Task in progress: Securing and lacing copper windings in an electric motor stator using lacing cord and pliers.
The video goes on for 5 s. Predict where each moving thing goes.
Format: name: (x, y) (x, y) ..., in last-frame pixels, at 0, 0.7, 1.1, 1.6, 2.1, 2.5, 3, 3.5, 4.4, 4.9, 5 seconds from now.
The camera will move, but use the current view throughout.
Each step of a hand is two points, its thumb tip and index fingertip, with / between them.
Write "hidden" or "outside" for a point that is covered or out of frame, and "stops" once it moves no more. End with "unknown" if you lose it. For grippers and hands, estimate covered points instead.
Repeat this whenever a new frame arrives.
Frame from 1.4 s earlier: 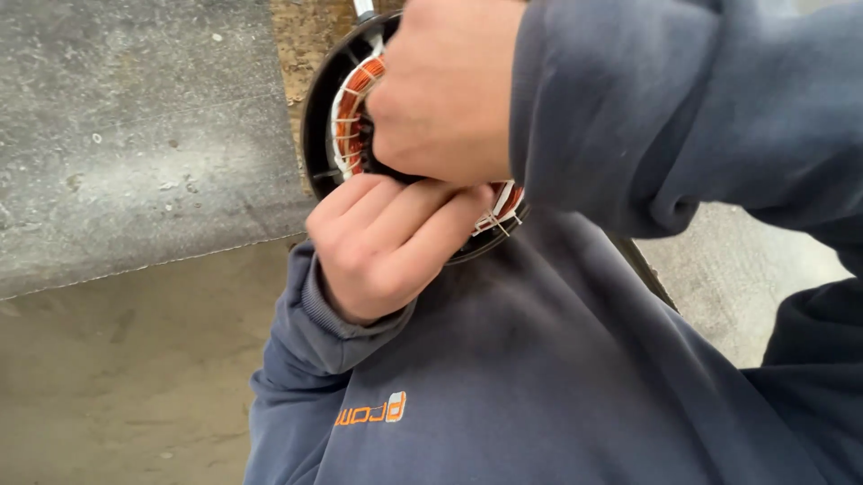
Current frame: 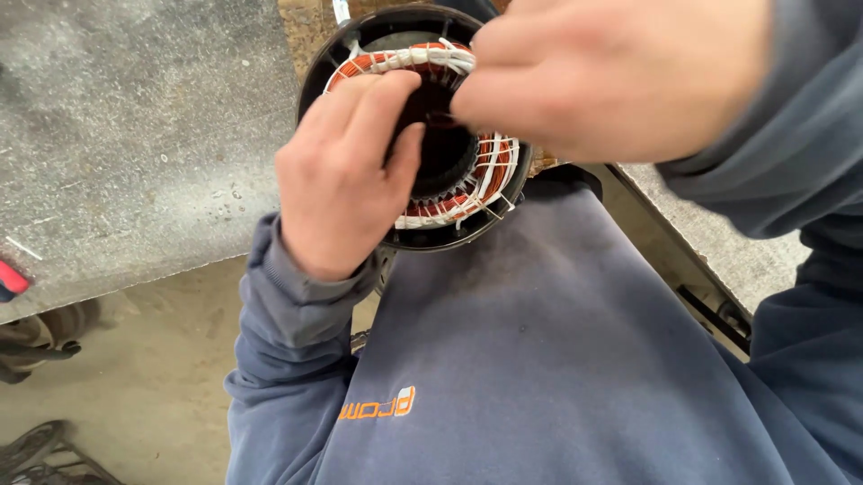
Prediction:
red and blue cutting pliers: hidden hidden (476, 182) (489, 174) (456, 108) (618, 120) (671, 108) (650, 78) stops
white lacing cord: (483, 205) (441, 192) (455, 196) (446, 186) (425, 178) (458, 194) (453, 191) (413, 170) (386, 159) (426, 175) (430, 180)
left hand: (412, 120)/(409, 73) (405, 203)/(416, 187) (454, 217)/(462, 198) (416, 180)/(424, 173) (403, 184)/(409, 173) (410, 191)/(412, 184) (403, 181)/(403, 174) (411, 194)/(409, 180) (394, 153)/(370, 139) (430, 165)/(383, 144) (430, 173)/(385, 150)
right hand: (505, 119)/(500, 107) (599, 151)/(593, 134) (482, 204)/(482, 151) (480, 190)/(495, 164) (449, 156)/(472, 120) (593, 174)/(655, 109) (693, 114)/(709, 109) (411, 202)/(437, 195) (387, 163)/(440, 175) (446, 210)/(489, 194) (452, 225)/(490, 203)

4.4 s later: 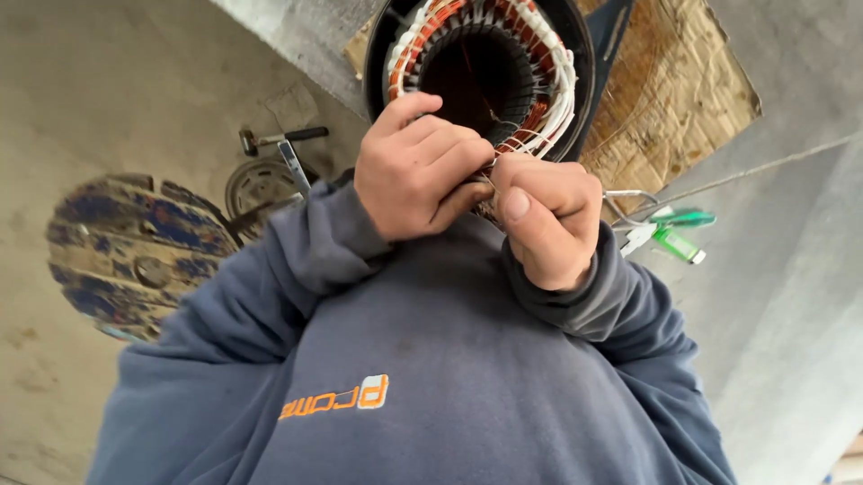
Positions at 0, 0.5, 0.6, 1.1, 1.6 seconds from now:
white lacing cord: (488, 181) (507, 219) (501, 223) (536, 198) (493, 225)
left hand: (491, 179)/(482, 150) (504, 209)/(482, 160) (498, 214)/(479, 165) (491, 205)/(487, 164) (482, 191)/(485, 171)
right hand: (512, 198)/(514, 227) (512, 261)/(534, 269) (500, 271)/(525, 273) (576, 225)/(544, 252) (476, 297)/(493, 279)

